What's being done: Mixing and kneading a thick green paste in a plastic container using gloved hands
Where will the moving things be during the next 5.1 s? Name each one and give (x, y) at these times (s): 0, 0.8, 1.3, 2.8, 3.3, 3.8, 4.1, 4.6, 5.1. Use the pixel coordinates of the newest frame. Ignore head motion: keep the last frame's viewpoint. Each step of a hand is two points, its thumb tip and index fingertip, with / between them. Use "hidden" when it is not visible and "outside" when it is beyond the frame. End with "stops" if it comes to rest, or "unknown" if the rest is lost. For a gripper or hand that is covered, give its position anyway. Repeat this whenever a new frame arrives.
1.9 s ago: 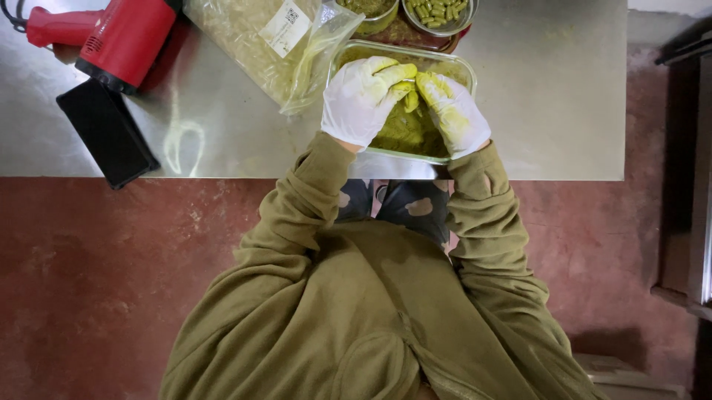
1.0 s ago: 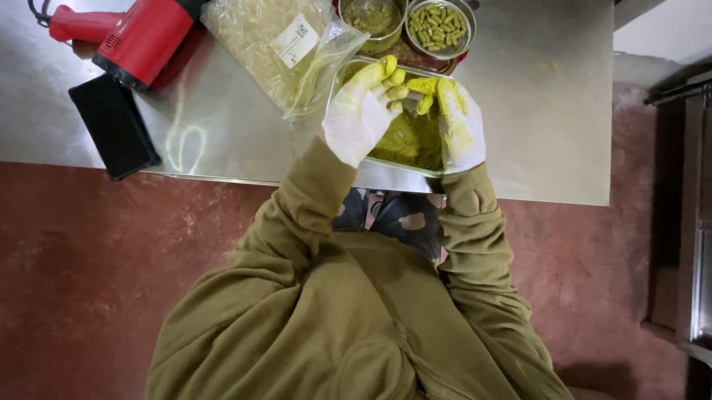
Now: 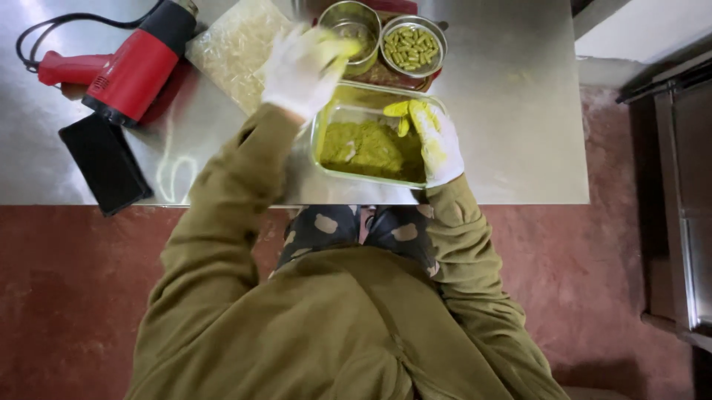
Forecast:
clear plastic bag of empty capsules: (247, 53) (248, 62) (253, 58) (263, 85) stops
left hand: (342, 53)/(358, 51) (292, 91)/(295, 82) (293, 88)/(299, 80) (396, 121)/(398, 105) (396, 119)/(398, 105) (407, 123)/(409, 113) (402, 118)/(406, 110) (387, 146)/(393, 150) (407, 165)/(409, 167)
right hand: (414, 105)/(390, 111) (410, 104)/(392, 105) (410, 103)/(390, 107) (408, 118)/(400, 112) (406, 118)/(399, 119) (419, 113)/(409, 106) (427, 105)/(418, 122) (440, 97)/(429, 120) (447, 92)/(437, 112)

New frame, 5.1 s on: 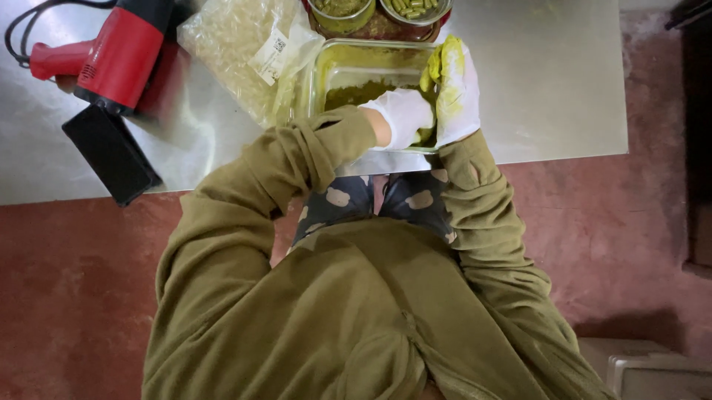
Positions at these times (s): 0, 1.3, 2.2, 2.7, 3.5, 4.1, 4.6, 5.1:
left hand: (414, 131)/(417, 132) (425, 129)/(427, 124) (427, 133)/(425, 134) (416, 124)/(426, 124) (395, 127)/(400, 130) (400, 79)/(403, 66) (403, 78)/(401, 64) (399, 78)/(397, 65)
right hand: (452, 42)/(442, 68) (480, 43)/(464, 67) (468, 43)/(458, 60) (465, 41)/(454, 60) (461, 44)/(446, 69) (440, 49)/(429, 68) (423, 65)/(412, 57) (419, 75)/(420, 55)

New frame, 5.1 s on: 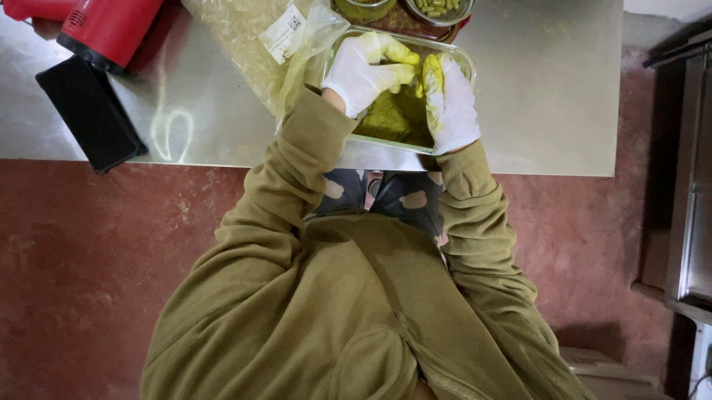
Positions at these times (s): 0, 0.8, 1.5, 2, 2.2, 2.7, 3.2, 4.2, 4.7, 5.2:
left hand: (412, 75)/(412, 60) (419, 77)/(418, 60) (414, 77)/(407, 67) (418, 80)/(413, 70) (410, 83)/(414, 69) (420, 76)/(424, 41) (411, 80)/(419, 44) (405, 85)/(416, 54) (413, 92)/(416, 37) (418, 83)/(429, 47)
right hand: (434, 74)/(435, 54) (438, 67)/(432, 49) (434, 67)/(424, 60) (431, 72)/(427, 56) (431, 75)/(425, 62) (442, 55)/(433, 47) (421, 73)/(415, 56) (415, 79)/(414, 69) (418, 81)/(415, 63) (419, 84)/(417, 72)

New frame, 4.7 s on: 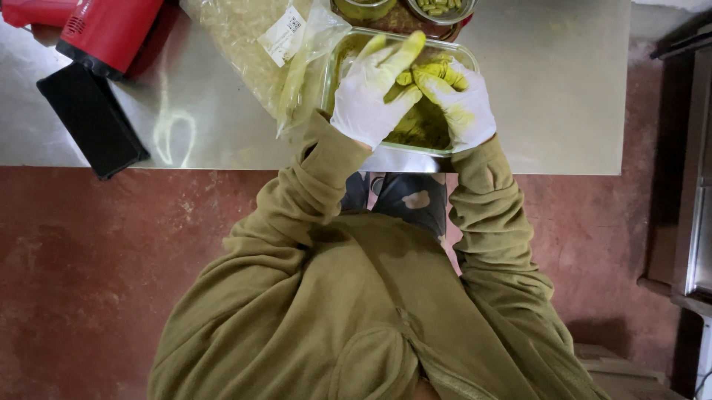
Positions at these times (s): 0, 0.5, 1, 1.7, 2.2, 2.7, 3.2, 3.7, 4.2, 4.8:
left hand: (414, 92)/(417, 36) (419, 83)/(430, 47) (411, 94)/(420, 75) (404, 85)/(423, 59) (397, 71)/(400, 48) (400, 70)/(404, 53) (399, 86)/(419, 47) (410, 88)/(420, 50) (414, 99)/(423, 73) (411, 98)/(417, 66)
right hand: (419, 81)/(415, 63) (420, 85)/(418, 72) (411, 96)/(414, 88) (414, 88)/(413, 74) (426, 69)/(427, 86) (414, 78)/(411, 72) (422, 72)/(425, 63) (416, 80)/(419, 73) (414, 96)/(414, 84) (413, 90)/(409, 79)

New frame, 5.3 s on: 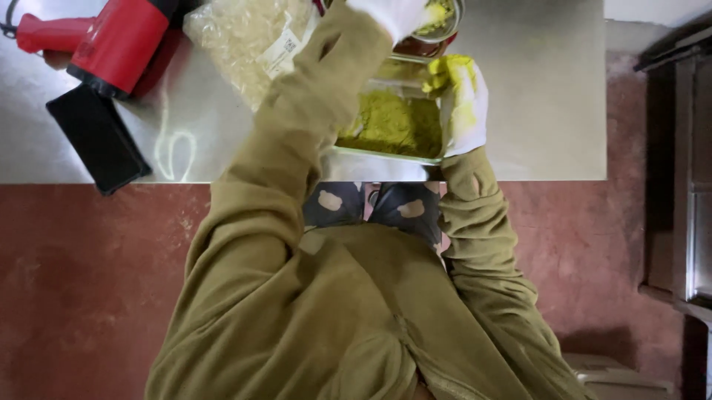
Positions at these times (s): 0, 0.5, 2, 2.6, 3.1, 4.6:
clear rectangular container of green mixture: (395, 107) (395, 107) (395, 107) (395, 107) (395, 107) (380, 100)
clear plastic bag of empty capsules: (250, 47) (250, 47) (257, 57) stops
right hand: (453, 61)/(440, 68) (403, 83)/(394, 98) (428, 62)/(392, 92) (402, 86)/(390, 104) (424, 85)/(417, 66) (433, 67)/(422, 60)

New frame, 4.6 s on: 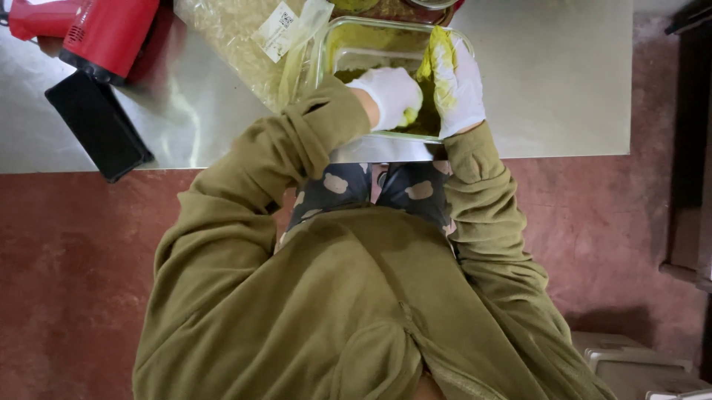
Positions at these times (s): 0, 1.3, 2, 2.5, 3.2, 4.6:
left hand: (399, 111)/(398, 123) (426, 111)/(418, 98) (441, 132)/(431, 121) (428, 119)/(426, 119) (426, 115)/(426, 115) (413, 77)/(416, 65)
right hand: (441, 41)/(429, 34) (462, 42)/(451, 31) (476, 35)/(458, 57) (476, 33)/(458, 58) (472, 29)/(456, 51) (462, 37)/(448, 61)

